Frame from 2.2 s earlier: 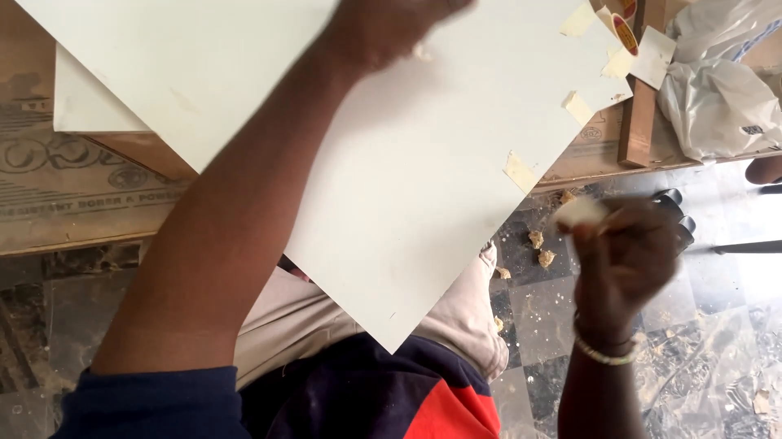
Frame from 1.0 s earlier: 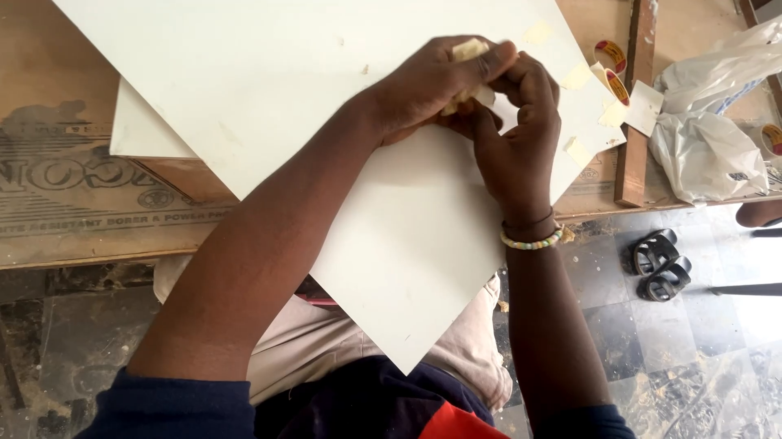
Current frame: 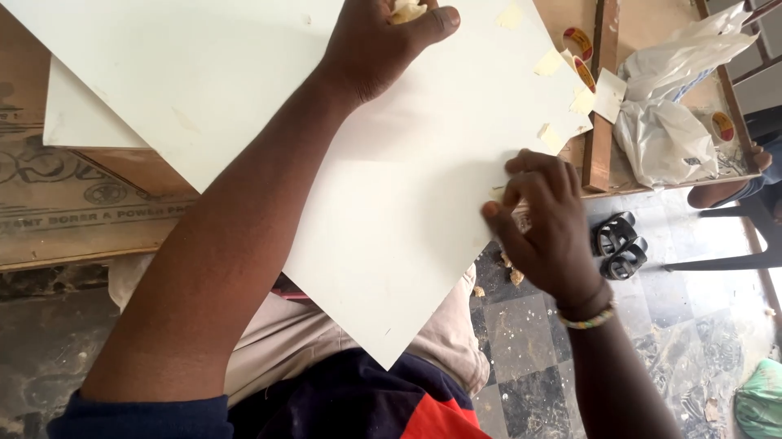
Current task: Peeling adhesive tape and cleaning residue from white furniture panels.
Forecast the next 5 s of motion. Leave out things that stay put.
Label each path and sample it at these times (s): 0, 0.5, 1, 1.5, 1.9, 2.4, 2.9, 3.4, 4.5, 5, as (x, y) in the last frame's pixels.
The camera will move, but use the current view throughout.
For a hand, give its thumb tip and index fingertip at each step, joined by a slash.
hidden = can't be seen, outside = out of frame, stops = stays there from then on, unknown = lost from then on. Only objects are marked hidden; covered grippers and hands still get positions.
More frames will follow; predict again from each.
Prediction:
large white panel: (305, 98) (305, 98) (305, 98) (305, 98) (305, 98) (305, 98) (305, 98) (305, 98) (313, 24) (296, 20)
crumpled wad of masking tape: (407, 11) (401, 16) (395, 20) (447, 61) (440, 31) (413, 42) (414, 38) (411, 35) (442, 49) (434, 47)
strip of masking tape: (500, 194) (519, 201) (517, 163) (513, 115) hidden hidden hidden hidden hidden hidden
strip of masking tape: (550, 137) (550, 137) (550, 137) (550, 137) (550, 137) (550, 137) (563, 125) (578, 137) hidden hidden
left hand: (454, 22)/(434, 24) (439, 17)/(425, 23) (439, 19)/(416, 33) (456, 45)/(474, 36) (473, 25)/(457, 61) outside/(413, 29) outside/(425, 21) outside/(423, 16) (466, 43)/(451, 48) outside/(430, 20)
right hand: (486, 202)/(512, 201) (534, 197)/(534, 202) (464, 238)/(461, 236) (503, 147)/(527, 160) (422, 103)/(436, 91) (523, 157)/(565, 125) (547, 142)/(563, 125) (584, 148)/(581, 149) unknown

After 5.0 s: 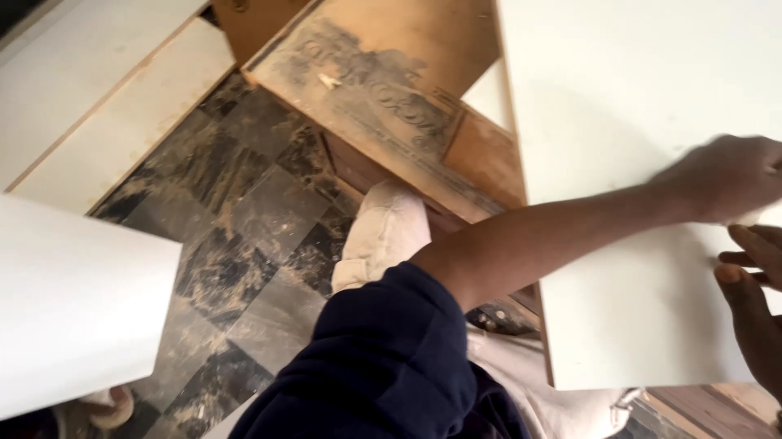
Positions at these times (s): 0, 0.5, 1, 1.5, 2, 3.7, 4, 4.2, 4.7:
large white panel: (660, 140) (695, 174) (678, 178) (661, 170) (654, 142) (598, 142) (599, 133) stops
crumpled wad of masking tape: (751, 217) (724, 160) (670, 129) (682, 120) hidden (723, 149) (726, 176) (726, 181) outside
left hand: outside/(763, 196) outside/(725, 176) (712, 142)/(667, 142) (718, 142)/(679, 133) unknown
right hand: (723, 261)/(742, 234) outside (717, 401)/outside (678, 407)/outside (667, 353)/outside (759, 379)/(750, 378) (707, 375)/(678, 371) (697, 360)/(673, 361) (718, 406)/(711, 404)

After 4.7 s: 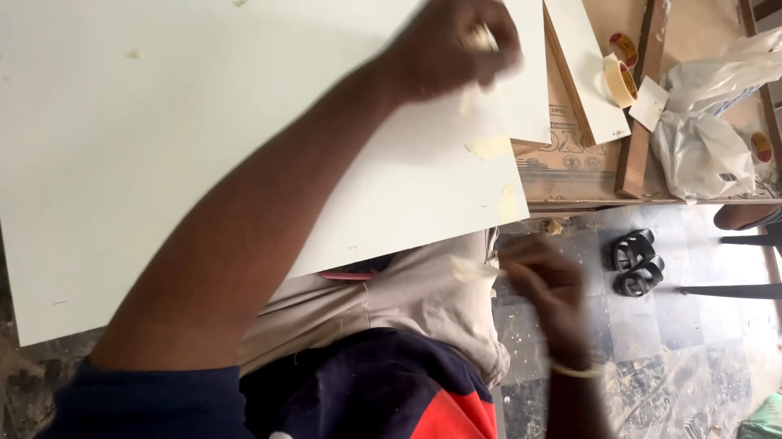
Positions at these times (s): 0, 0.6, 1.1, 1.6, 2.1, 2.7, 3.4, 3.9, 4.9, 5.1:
crumpled wad of masking tape: (477, 40) (510, 68) (438, 1) (440, 9) (445, 14) (451, 26) outside (422, 38) (427, 1) (433, 9)
strip of masking tape: (507, 201) hidden hidden (510, 208) (524, 238) (455, 308) hidden hidden hidden hidden
strip of masking tape: (489, 148) (489, 148) (489, 148) (489, 148) (489, 148) (489, 148) (489, 148) (511, 154) (546, 165) (530, 187)
left hand: (515, 59)/(503, 57) (567, 87)/(513, 94) (458, 34)/(449, 26) (454, 48)/(441, 35) (462, 50)/(457, 35) (493, 45)/(470, 39) outside/(472, 8) outside/(460, 8) (454, 23)/(450, 15) (451, 30)/(450, 20)
right hand: (510, 266)/(506, 267) (543, 110)/(555, 68) (484, 211)/(528, 186) (509, 211)/(533, 206) (545, 244)/(547, 248) (437, 305)/(438, 307) (506, 165)/(516, 129) (457, 183)/(490, 165) (576, 170)/(571, 170) (532, 195)/(524, 197)

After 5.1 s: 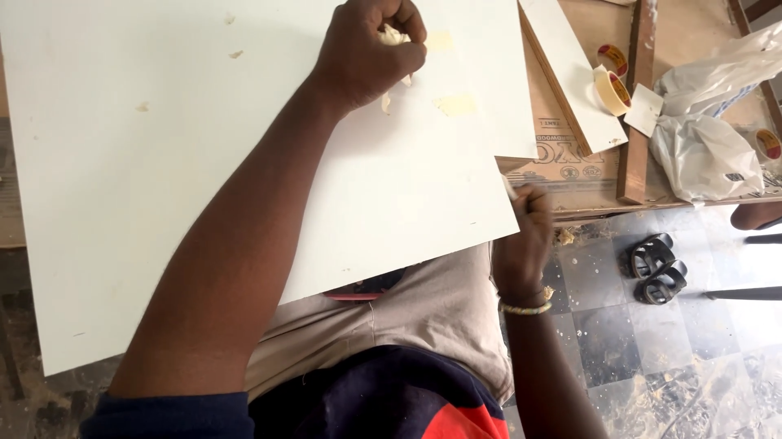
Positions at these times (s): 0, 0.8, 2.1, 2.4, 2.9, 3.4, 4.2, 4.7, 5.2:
large white panel: (244, 100) (256, 80) (259, 58) (255, 89) (212, 61) (93, 103) (90, 144) stops
crumpled wad of masking tape: (393, 37) (477, 93) (377, 88) (229, 181) outside outside outside outside outside
strip of masking tape: (510, 189) (530, 113) hidden hidden hidden hidden hidden hidden hidden
left hand: (412, 53)/(410, 45) (526, 88)/(505, 108) (389, 107)/(405, 92) (241, 173)/(260, 151) outside outside outside outside outside
right hand: (513, 197)/(506, 200) (529, 137)/(553, 132) (400, 316)/(400, 298) (280, 413)/(243, 357) outside/(229, 428) (177, 286)/(210, 242) (201, 269)/(199, 247) (192, 297)/(199, 235) (165, 312)/(206, 231)

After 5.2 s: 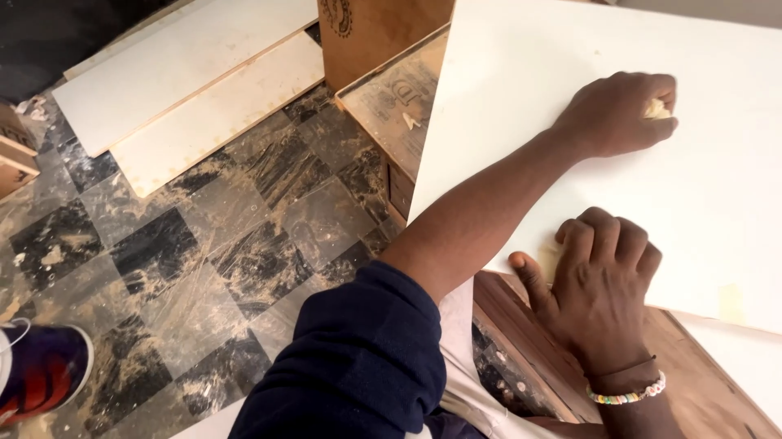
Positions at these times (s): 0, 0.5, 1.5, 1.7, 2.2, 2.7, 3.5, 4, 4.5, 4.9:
crumpled wad of masking tape: (657, 110) (660, 114) (643, 122) (637, 121) (635, 123) (668, 162) (642, 136) (645, 132) (646, 133) (641, 160)
strip of masking tape: (549, 262) (549, 262) (541, 277) (529, 305) (589, 256) (649, 206) hidden hidden hidden hidden
left hand: (672, 124)/(660, 114) (676, 128)/(661, 121) (651, 136)/(641, 126) (648, 136)/(639, 126) (679, 136)/(653, 135) (723, 166)/(687, 185) (696, 122)/(662, 140) (698, 120)/(663, 138) (700, 123)/(668, 139) (695, 126)/(661, 145)
right hand: (518, 255)/(568, 241) (555, 256)/(570, 237) (552, 276)/(555, 273) (538, 322)/(536, 320) (482, 356)/(484, 344) (659, 219)/(677, 182) (587, 255)/(618, 266) (618, 262)/(622, 265) (565, 285)/(633, 258) (557, 282)/(632, 259)

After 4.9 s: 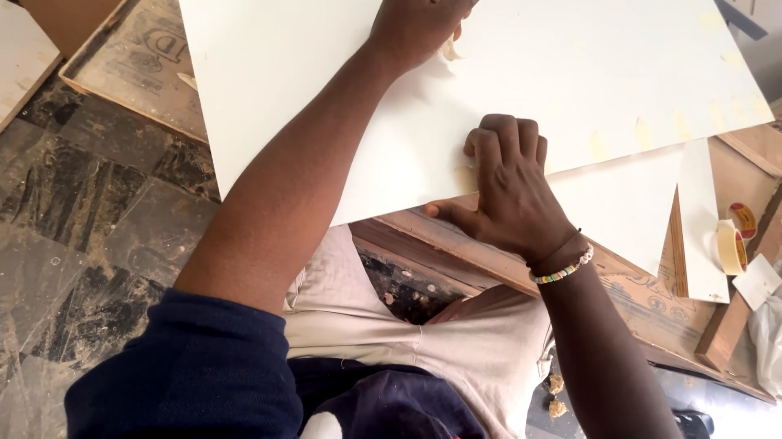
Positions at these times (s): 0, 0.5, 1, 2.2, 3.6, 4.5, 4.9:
large white panel: (464, 59) (464, 59) (464, 59) (461, 44) (502, 74) (464, 79) (472, 103)
crumpled wad of masking tape: (451, 43) (444, 15) (444, 19) (477, 65) (426, 86) outside (439, 40)
strip of masking tape: (466, 178) (464, 174) (473, 221) (476, 103) hidden hidden hidden
left hand: outside/(463, 19) outside/(468, 12) outside/(464, 21) (519, 70)/(493, 82) (453, 98)/(441, 100) (443, 2)/outside (453, 14)/(442, 17)
right hand: (421, 209)/(476, 153) (468, 180)/(471, 165) (492, 228)/(490, 230) (507, 126)/(517, 85) (666, 187)/(662, 215) (474, 211)/(507, 178) (463, 253)/(513, 196)

